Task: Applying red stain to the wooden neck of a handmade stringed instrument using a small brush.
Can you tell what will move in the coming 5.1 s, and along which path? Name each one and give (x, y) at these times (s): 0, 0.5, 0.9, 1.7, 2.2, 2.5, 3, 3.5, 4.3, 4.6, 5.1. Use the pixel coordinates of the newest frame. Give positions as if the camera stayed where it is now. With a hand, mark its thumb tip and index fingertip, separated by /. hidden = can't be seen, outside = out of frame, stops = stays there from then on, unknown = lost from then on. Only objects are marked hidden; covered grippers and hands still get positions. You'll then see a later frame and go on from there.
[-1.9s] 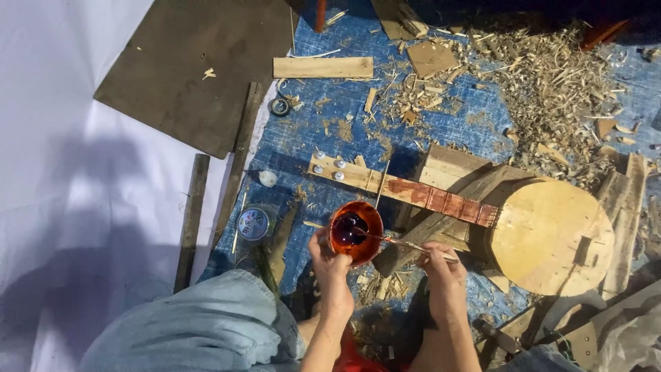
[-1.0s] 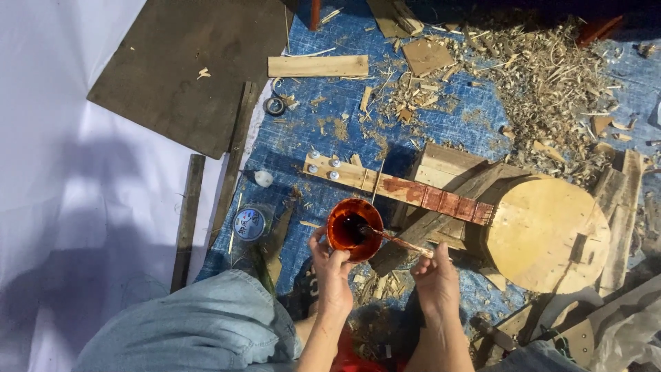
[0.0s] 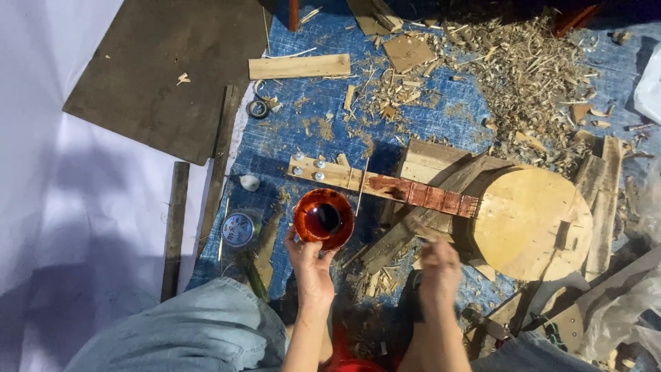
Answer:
red stain bowl: (323, 219) (322, 217) (320, 216) (323, 213) (319, 214) (311, 215) (298, 213) (304, 213) stops
small brush: (418, 227) (420, 227) (416, 218) (424, 235) (406, 220) (384, 218) (412, 220) (393, 220) (393, 208) stops
left hand: (319, 245)/(299, 223) (317, 245)/(297, 222) (315, 244)/(296, 220) (316, 240)/(297, 216) (313, 243)/(294, 221) (307, 245)/(287, 220) (294, 244)/(272, 220) (301, 244)/(277, 219) (305, 233)/(283, 219) (305, 245)/(283, 221) (305, 243)/(282, 219)
right hand: (444, 244)/(440, 244) (438, 242)/(435, 249) (429, 227)/(426, 230) (440, 254)/(441, 256) (407, 246)/(410, 225) (393, 249)/(387, 222) (415, 253)/(416, 227) (387, 233)/(382, 221) (392, 223)/(393, 221) stops

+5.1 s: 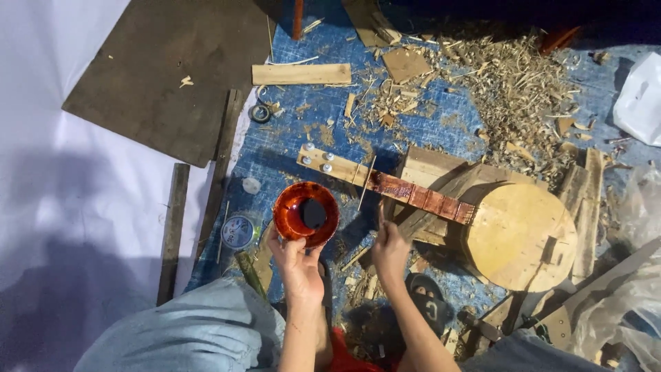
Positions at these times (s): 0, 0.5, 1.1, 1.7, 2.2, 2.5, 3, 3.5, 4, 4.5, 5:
red stain bowl: (305, 214) (304, 214) (302, 212) (301, 209) (307, 210) (314, 212) (324, 214) (339, 207) (345, 213) stops
small brush: (381, 211) (389, 212) (396, 261) (434, 234) (410, 236) (415, 228) (411, 227) (411, 231) (417, 230) (416, 242) (406, 262)
handmade wooden stringed instrument: (469, 214) (467, 214) (464, 230) (470, 219) (476, 220) (476, 220) (476, 220) (476, 220) (485, 219) (503, 230) (508, 233)
left hand: (303, 244)/(279, 221) (301, 244)/(277, 221) (298, 241)/(277, 221) (298, 239)/(275, 216) (302, 238)/(280, 216) (310, 240)/(288, 215) (317, 239)/(297, 221) (335, 222)/(321, 211) (324, 149)/(317, 139) (332, 187)/(330, 169) (330, 204)/(323, 189)
right hand: (383, 229)/(382, 225) (385, 217)/(383, 225) (392, 267)/(392, 268) (443, 229)/(438, 227) (413, 250)/(416, 248) (411, 250)/(412, 251) (411, 250)/(412, 248) (413, 256)/(414, 253) (418, 254)/(419, 253) (411, 265)/(407, 268) (398, 278)/(397, 273)

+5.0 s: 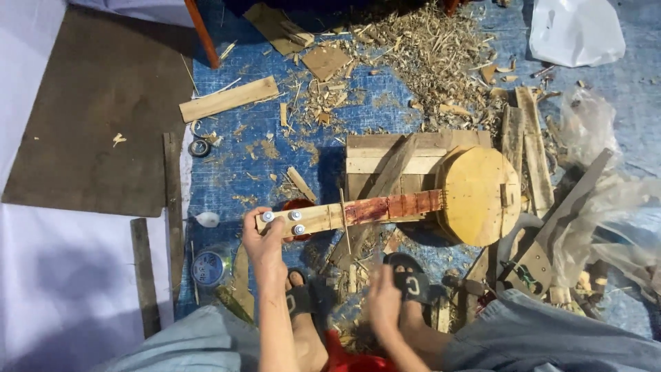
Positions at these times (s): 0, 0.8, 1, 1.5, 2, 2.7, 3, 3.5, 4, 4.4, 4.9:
small brush: (379, 253) (382, 242) (370, 242) (355, 280) (311, 252) (310, 258) (345, 278) (323, 236) (334, 240) (333, 236) (335, 249)
handmade wooden stringed instrument: (438, 199) (438, 198) (439, 199) (435, 202) (426, 202) stops
left hand: (280, 221)/(270, 210) (277, 222)/(266, 213) (277, 222)/(267, 211) (280, 209)/(271, 197) (286, 201)/(273, 196) (281, 201)/(274, 196) (286, 203)/(276, 196) (283, 201)/(276, 196) (279, 201)/(272, 196) stops
right hand: (375, 271)/(374, 266) (378, 263)/(377, 262) (367, 258)/(365, 263) (353, 309)/(356, 303) (308, 264)/(309, 265) (314, 275)/(307, 280) (346, 308)/(335, 317) (324, 261)/(319, 271) (334, 266)/(327, 271) (333, 264)/(327, 270) (336, 280)/(331, 283)

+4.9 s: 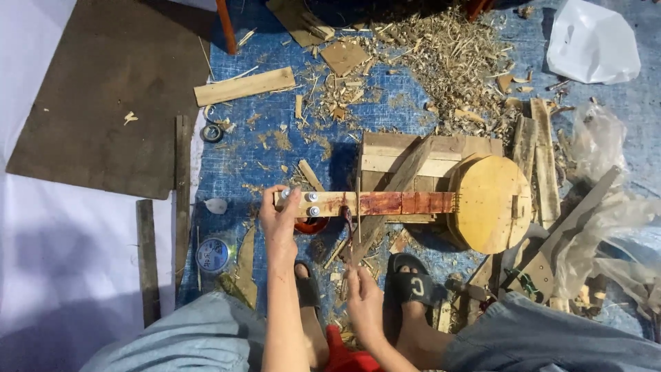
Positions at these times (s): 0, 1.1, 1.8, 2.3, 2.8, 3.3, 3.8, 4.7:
small brush: (350, 244) (380, 234) (368, 233) (371, 228) (370, 234) (372, 241) (371, 242) (385, 235)
right hand: (351, 274)/(344, 277) (381, 259)/(372, 264) (369, 256)/(361, 261) (378, 248)/(371, 252) (377, 257)/(370, 262) (386, 261)/(383, 265) (376, 266)/(370, 267) (384, 252)/(384, 243)

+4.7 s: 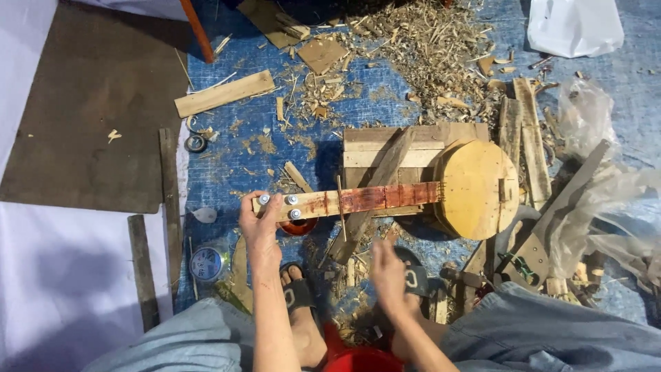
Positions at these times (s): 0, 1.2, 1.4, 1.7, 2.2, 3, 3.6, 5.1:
small brush: (376, 229) (392, 231) (385, 235) (387, 234) (406, 221) (357, 227) (358, 237) (312, 237)
right hand: (375, 247)/(375, 238) (388, 258)/(382, 266) (379, 261)/(376, 269) (382, 255)/(374, 260) (396, 242)/(389, 251) (361, 249)/(359, 252) (367, 261)/(366, 268) (311, 258)/(320, 253)

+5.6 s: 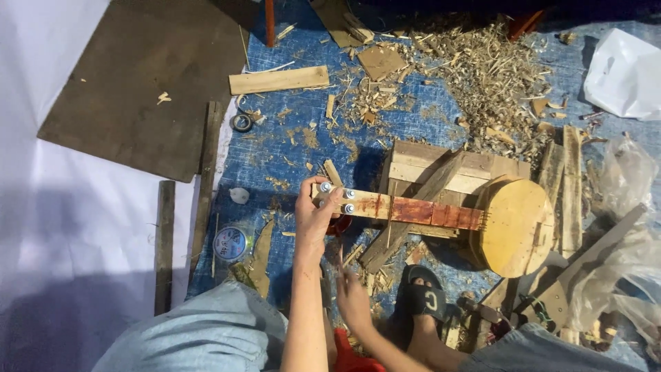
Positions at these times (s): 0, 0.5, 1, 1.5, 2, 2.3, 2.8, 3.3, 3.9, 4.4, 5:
small brush: (340, 256) (372, 230) (359, 239) (365, 227) (370, 244) (372, 244) (378, 242) (383, 235) (378, 244) (370, 248) (364, 243)
left hand: (342, 192)/(330, 182) (339, 192)/(327, 181) (336, 190)/(326, 183) (336, 190)/(327, 184) (331, 190)/(324, 186) stops
right hand: (341, 277)/(342, 272) (368, 259)/(367, 262) (359, 274)/(358, 279) (364, 252)/(359, 256) (366, 283)/(365, 282) (367, 280)/(362, 285) (371, 275)/(370, 279) (376, 266)/(371, 265) (370, 271)/(368, 270) (367, 278)/(365, 287) (361, 271)/(359, 273)

